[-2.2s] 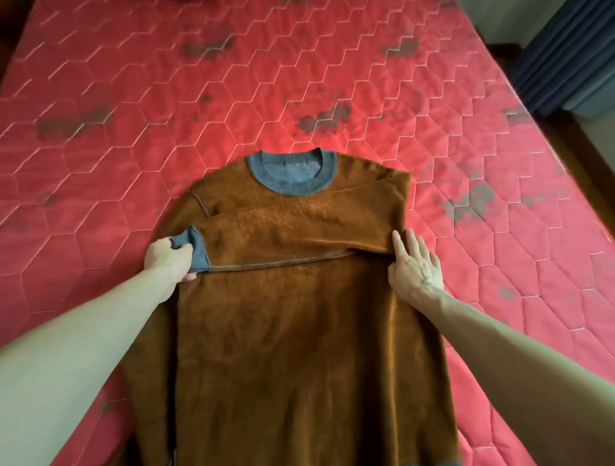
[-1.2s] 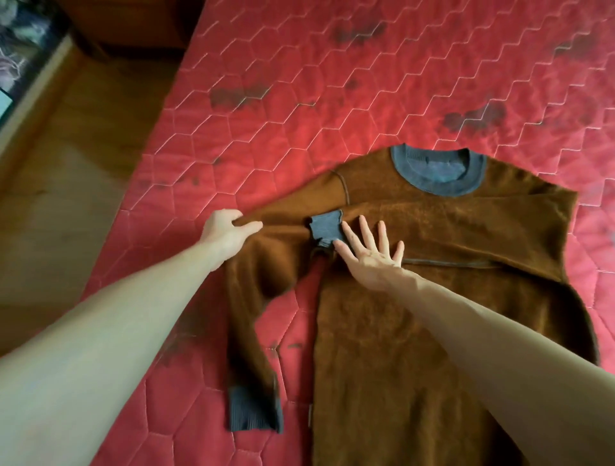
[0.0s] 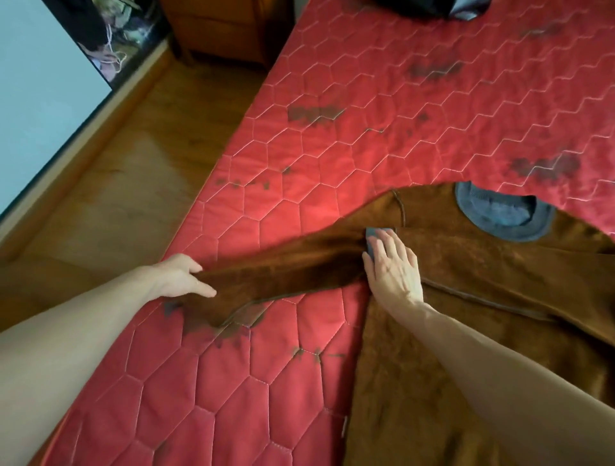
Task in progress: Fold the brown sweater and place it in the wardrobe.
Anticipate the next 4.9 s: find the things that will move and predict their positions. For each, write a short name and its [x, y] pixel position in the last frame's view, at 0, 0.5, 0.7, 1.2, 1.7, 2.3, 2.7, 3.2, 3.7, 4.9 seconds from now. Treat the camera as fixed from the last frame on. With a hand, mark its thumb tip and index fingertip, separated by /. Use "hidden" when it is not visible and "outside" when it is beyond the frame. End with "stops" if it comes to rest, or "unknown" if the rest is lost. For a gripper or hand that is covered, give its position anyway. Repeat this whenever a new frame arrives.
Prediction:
brown sweater with blue trim: [471, 331] [428, 320] [421, 321] [427, 325] [500, 355] [485, 347] [495, 350] [499, 362] [503, 383] [505, 386]
left hand: [216, 298]/[205, 286] [185, 282]/[178, 286] [178, 269]/[174, 275] [218, 246]/[222, 245] [339, 241]/[326, 232] [428, 281]/[406, 253] [428, 291]/[409, 254] [447, 353]/[445, 315] [405, 403]/[371, 352] outside
right hand: [366, 254]/[371, 239] [312, 232]/[318, 223] [296, 236]/[300, 218] [218, 277]/[224, 240] [474, 200]/[480, 203] outside outside [608, 367]/outside outside outside

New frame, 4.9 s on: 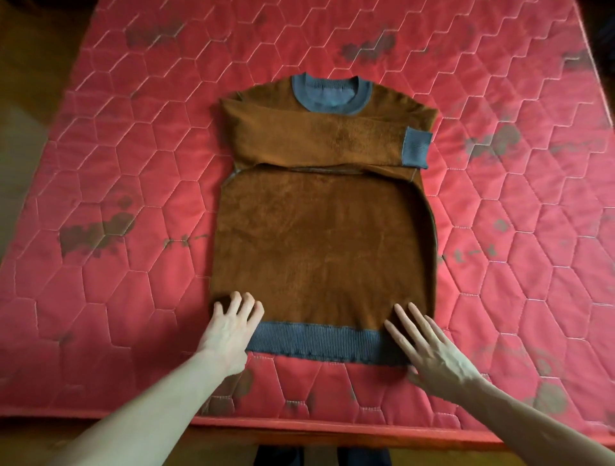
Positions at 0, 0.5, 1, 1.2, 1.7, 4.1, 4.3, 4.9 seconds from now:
brown sweater with blue trim: [325, 221] [326, 210] [326, 198] [328, 187] [330, 176] [331, 222] [333, 210] [330, 197]

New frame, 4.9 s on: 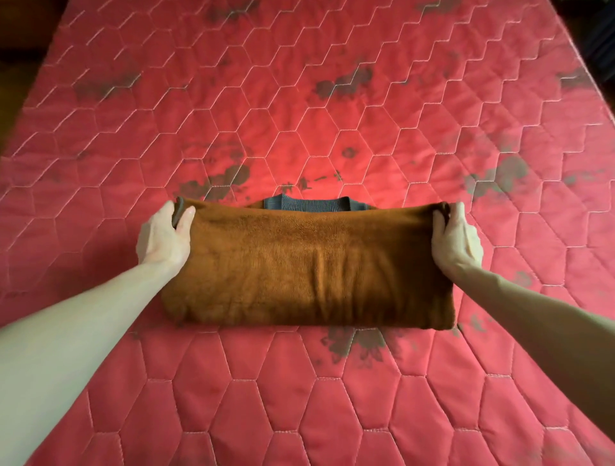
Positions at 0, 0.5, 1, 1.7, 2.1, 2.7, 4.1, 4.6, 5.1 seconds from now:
brown sweater with blue trim: [312, 264] [314, 257] [315, 253] [315, 259] [316, 259] [322, 258] [245, 252] [231, 253] [231, 255]
left hand: [188, 205]/[181, 222] [198, 195]/[189, 216] [264, 240]/[258, 220] [234, 237]/[227, 209] [266, 264]/[258, 230] [256, 250]/[241, 218] [227, 245]/[230, 235] [173, 248]/[166, 243] [215, 262]/[208, 231]
right hand: [441, 211]/[449, 219] [435, 206]/[444, 212] [376, 207]/[375, 182] [386, 229]/[400, 203] [370, 263]/[388, 233] [415, 253]/[435, 225] [199, 248]/[214, 224] [225, 287]/[250, 257] [245, 253]/[267, 224]

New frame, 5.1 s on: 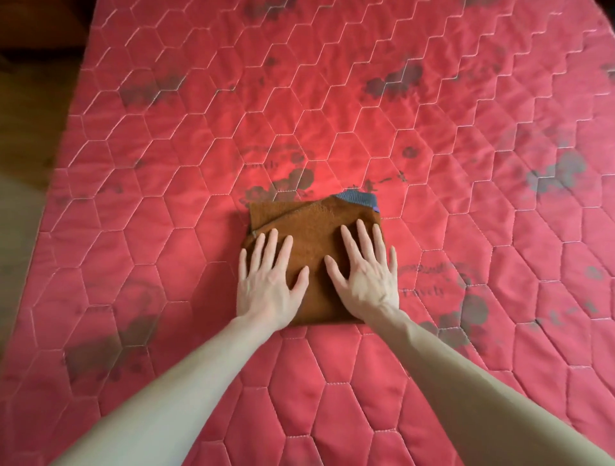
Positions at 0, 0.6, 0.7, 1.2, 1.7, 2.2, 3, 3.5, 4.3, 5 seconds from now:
brown sweater with blue trim: [314, 261] [317, 262] [318, 263] [321, 287] [394, 438] hidden hidden hidden hidden hidden
left hand: [302, 270]/[287, 238] [300, 244]/[271, 220] [293, 248]/[248, 234] [289, 267]/[277, 272] unknown
right hand: [331, 259]/[346, 229] [331, 227]/[337, 202] [350, 233]/[366, 207] [359, 274]/[364, 267] unknown

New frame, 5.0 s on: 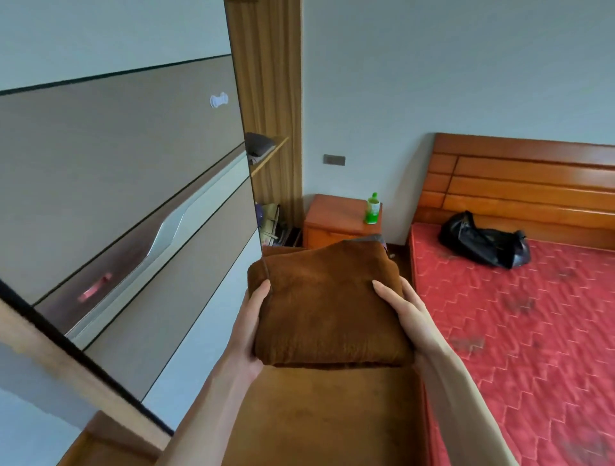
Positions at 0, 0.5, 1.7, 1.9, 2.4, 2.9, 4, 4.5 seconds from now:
brown sweater with blue trim: [330, 305] [329, 236] [317, 147] [302, 135] [281, 122] [264, 114] [258, 127] [258, 128]
left hand: [271, 283]/[279, 282] [286, 212]/[292, 217] [292, 138]/[289, 144] [282, 125]/[274, 138] [267, 122]/[258, 128] [250, 122]/[240, 124] [251, 133]/[238, 134] [250, 134]/[237, 136]
right hand: [373, 284]/[375, 274] [363, 221]/[361, 227] [333, 132]/[336, 138] [318, 122]/[317, 128] [294, 113]/[291, 116] [268, 113]/[264, 116] [256, 129]/[250, 127] [254, 130]/[249, 129]

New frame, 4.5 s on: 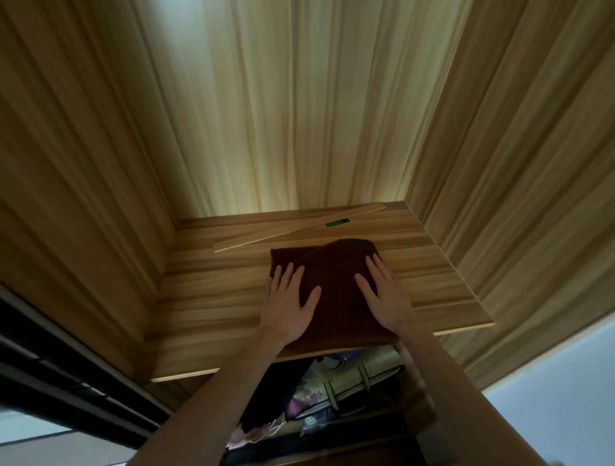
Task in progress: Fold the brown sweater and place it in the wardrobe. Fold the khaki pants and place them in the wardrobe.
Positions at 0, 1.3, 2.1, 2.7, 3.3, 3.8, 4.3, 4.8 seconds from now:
brown sweater with blue trim: [334, 293] outside hidden hidden hidden hidden hidden hidden
right hand: [357, 275]/[368, 256] outside unknown

